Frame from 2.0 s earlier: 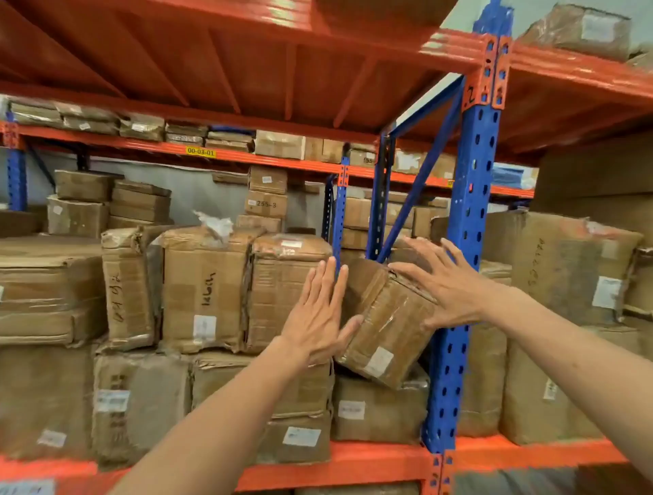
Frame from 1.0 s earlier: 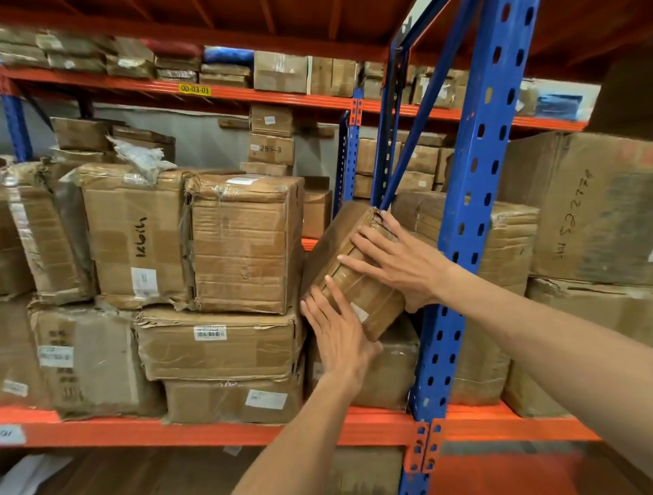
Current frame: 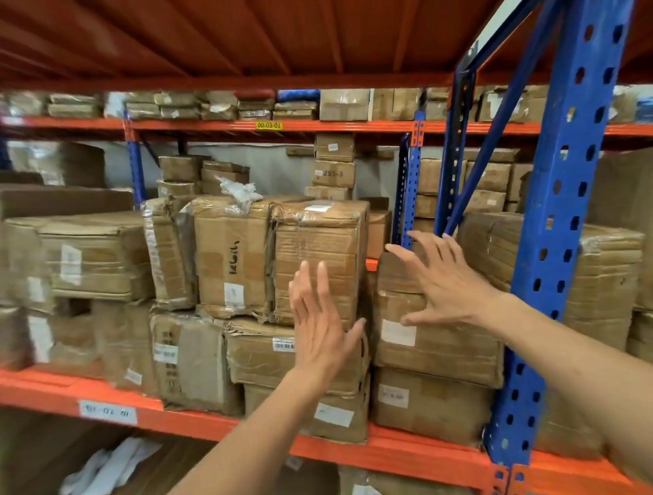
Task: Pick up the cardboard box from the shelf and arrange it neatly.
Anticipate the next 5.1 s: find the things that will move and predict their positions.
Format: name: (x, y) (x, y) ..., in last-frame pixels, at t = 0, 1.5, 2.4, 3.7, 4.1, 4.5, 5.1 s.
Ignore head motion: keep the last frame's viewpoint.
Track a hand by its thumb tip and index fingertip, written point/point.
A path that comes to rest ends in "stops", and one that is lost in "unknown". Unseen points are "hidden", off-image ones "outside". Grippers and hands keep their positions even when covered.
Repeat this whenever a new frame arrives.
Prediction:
ribbed taped cardboard box: (318, 260) (434, 241) (449, 242) stops
cardboard box marked 'lebih': (233, 260) (233, 260) (233, 260) (314, 264) (302, 265) (303, 293) (315, 298)
left hand: (364, 319)/(317, 263) (412, 297)/(435, 202) (350, 261)/(312, 202) (295, 320)/(293, 231) (273, 315)/(291, 227) (259, 335)/(292, 254) (275, 337)/(291, 256)
right hand: (401, 325)/(387, 243) (457, 285)/(451, 189) (385, 249)/(388, 177) (337, 307)/(327, 223) (318, 302)/(307, 213) (310, 335)/(308, 245) (315, 337)/(322, 250)

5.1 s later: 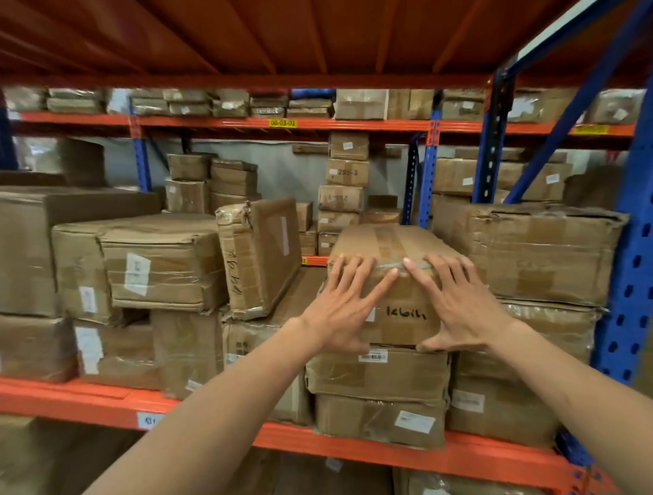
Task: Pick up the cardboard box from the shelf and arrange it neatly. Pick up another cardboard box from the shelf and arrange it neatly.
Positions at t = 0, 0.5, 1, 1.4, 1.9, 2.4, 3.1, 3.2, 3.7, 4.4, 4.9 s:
thin cardboard box marked '6492': (245, 261) (245, 256) (255, 247) (321, 206) (409, 239) (414, 246) (353, 240) stops
cardboard box with slanted white label: (155, 274) (155, 274) (155, 274) (155, 274) (155, 274) (155, 274) (155, 274) (155, 274) (155, 273) (198, 248) (226, 257)
left hand: (369, 347)/(392, 266) (261, 285)/(206, 264) (265, 291)/(247, 274) (310, 241)/(307, 202) (383, 267)/(393, 215) (390, 241)/(384, 221) (242, 247)/(228, 194) (197, 243)/(166, 194) (137, 315)/(93, 260) (194, 240)/(184, 194) (251, 280)/(244, 215)
right hand: (414, 347)/(412, 258) (295, 262)/(258, 211) (272, 239)/(244, 224) (358, 209)/(352, 180) (429, 267)/(443, 229) (441, 251)/(444, 227) (302, 236)/(315, 193) (243, 242)/(257, 200) (167, 298)/(164, 231) (205, 265)/(268, 223) (254, 237)/(292, 196)

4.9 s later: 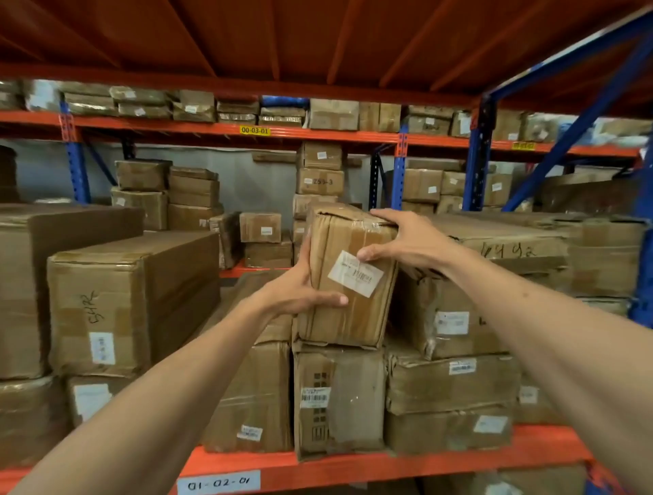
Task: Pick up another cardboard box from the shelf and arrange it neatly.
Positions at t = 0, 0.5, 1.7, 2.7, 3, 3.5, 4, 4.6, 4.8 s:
cardboard box with slanted white label: (347, 281) (379, 284) (370, 276) stops
cardboard box marked '54R': (97, 316) (97, 316) (101, 317) (130, 260) (193, 227) (252, 301) (256, 297) (241, 285) (241, 285)
left hand: (350, 302)/(312, 231) (378, 312)/(324, 248) (122, 345)/(24, 317) (142, 324)/(74, 242) (173, 285)/(144, 184) (210, 349)/(231, 260) (227, 340)/(240, 261) (17, 309)/outside outside
right hand: (354, 255)/(370, 209) (388, 258)/(393, 205) (141, 311)/(38, 266) (176, 265)/(96, 211) (226, 275)/(193, 172) (269, 350)/(270, 258) (273, 350)/(277, 258) (86, 308)/(52, 238) (34, 284)/outside

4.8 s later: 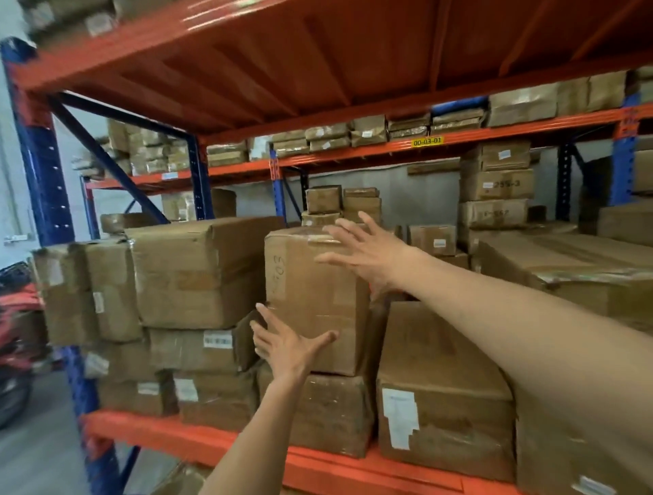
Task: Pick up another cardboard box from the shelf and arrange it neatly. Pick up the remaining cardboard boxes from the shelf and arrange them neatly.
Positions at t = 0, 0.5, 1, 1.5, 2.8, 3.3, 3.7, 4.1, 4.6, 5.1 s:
cardboard box marked '3503': (314, 301) (312, 301) (352, 292) (408, 328) (418, 332) (408, 321) stops
cardboard box marked '28': (175, 278) (175, 278) (175, 278) (175, 278) (175, 278) (175, 278) (207, 282) (226, 274) (274, 274) (294, 319)
left hand: (338, 327)/(255, 307) (338, 331)/(262, 319) (319, 303)/(292, 311) (379, 303)/(348, 277) (349, 277)/(318, 291) (189, 283)/(130, 296) (168, 298)/(146, 300) (189, 289)/(157, 290) (229, 287)/(222, 240) (261, 320)/(269, 271)
right hand: (371, 293)/(315, 249) (314, 282)/(297, 227) (370, 276)/(382, 222) (444, 342)/(501, 310) (454, 320)/(457, 274) (287, 285)/(298, 232) (177, 261)/(194, 216) (207, 251)/(226, 213) (275, 286)/(319, 262) (305, 347)/(339, 338)

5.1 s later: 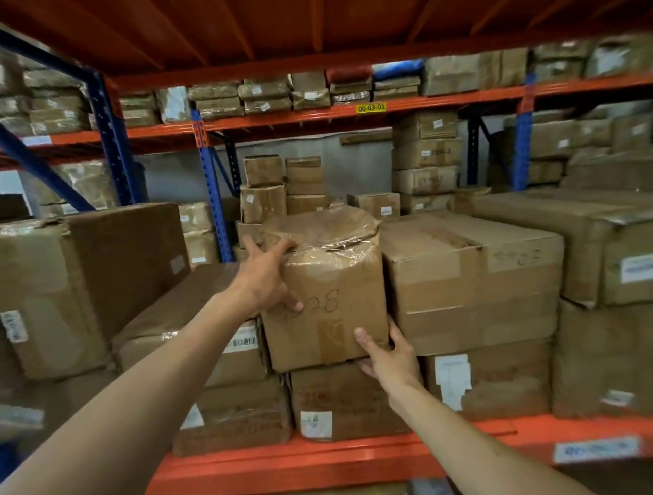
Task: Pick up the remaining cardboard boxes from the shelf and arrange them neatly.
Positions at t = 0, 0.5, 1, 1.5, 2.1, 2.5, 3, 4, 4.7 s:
cardboard box marked '28': (324, 301) (325, 309) (86, 295) stops
narrow cardboard box with small barcode sticker: (46, 301) (46, 301) (46, 301) (35, 294) (78, 287) (108, 257) (184, 286) (169, 300) (145, 294)
left hand: (301, 309)/(293, 247) (297, 315)/(284, 242) (101, 340)/outside (87, 319)/outside (124, 315)/(39, 286) (135, 295)/(85, 230) (169, 332)/(175, 256) (140, 353)/(132, 275) (33, 343)/outside
right hand: (355, 330)/(379, 314) (362, 284)/(374, 258) (150, 269)/(160, 217) (63, 260)/outside (116, 244)/(11, 246) (176, 240)/(102, 196) (216, 322)/(211, 244) (202, 332)/(194, 251) outside

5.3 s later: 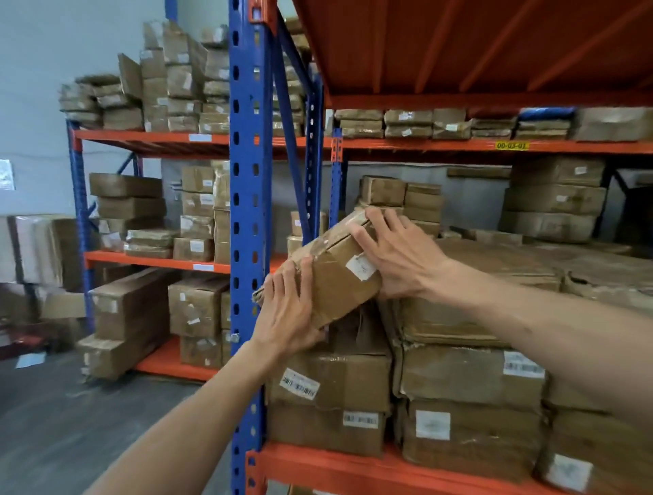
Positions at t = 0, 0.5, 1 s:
worn narrow cardboard box with white label: (329, 278) (325, 291) (332, 273)
left hand: (330, 333)/(302, 257) (330, 352)/(296, 280) (319, 326)/(318, 236)
right hand: (381, 290)/(360, 226) (375, 312)/(352, 247) (370, 300)/(371, 227)

